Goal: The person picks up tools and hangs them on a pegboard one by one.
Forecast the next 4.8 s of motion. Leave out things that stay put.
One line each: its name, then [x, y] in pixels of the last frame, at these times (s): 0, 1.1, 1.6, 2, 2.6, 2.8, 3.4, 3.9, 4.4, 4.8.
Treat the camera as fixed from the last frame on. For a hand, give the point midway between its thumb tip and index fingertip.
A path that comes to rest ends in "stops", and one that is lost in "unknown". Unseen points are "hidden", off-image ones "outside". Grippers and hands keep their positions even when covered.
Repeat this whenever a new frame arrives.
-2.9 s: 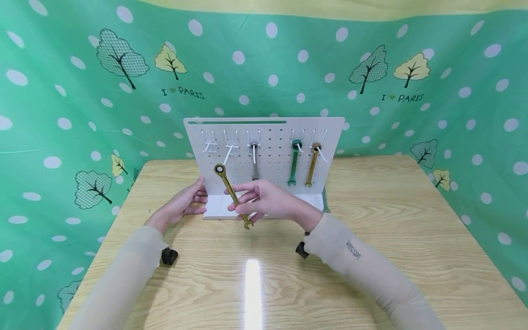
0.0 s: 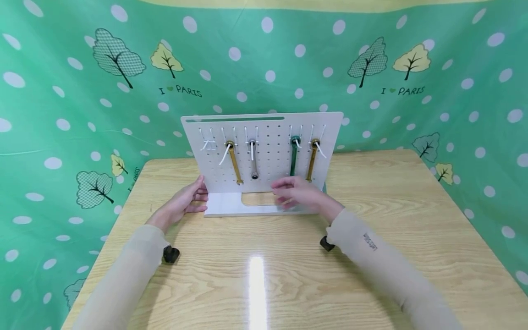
silver combination wrench: [325, 198] [325, 198] [328, 196] [331, 195] [338, 193] [338, 195] [341, 195] [342, 197] [338, 193] [316, 201]
right hand: [270, 190] [325, 185] [323, 185] [326, 186] [334, 197] [336, 198] [336, 194] [334, 193] [334, 195] [309, 199]

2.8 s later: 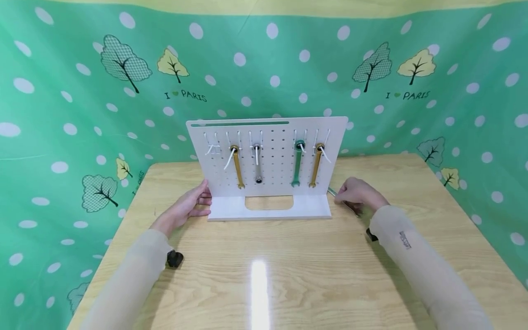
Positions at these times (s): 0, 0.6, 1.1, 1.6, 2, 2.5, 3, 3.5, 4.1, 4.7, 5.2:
silver combination wrench: [342, 199] [346, 199] [347, 201] [343, 198] [321, 205] [277, 214] [235, 203] [221, 185] [220, 177] [222, 171] [219, 171]
right hand: [341, 202] [340, 198] [338, 197] [338, 199] [313, 203] [268, 218] [234, 209] [219, 192] [217, 185] stops

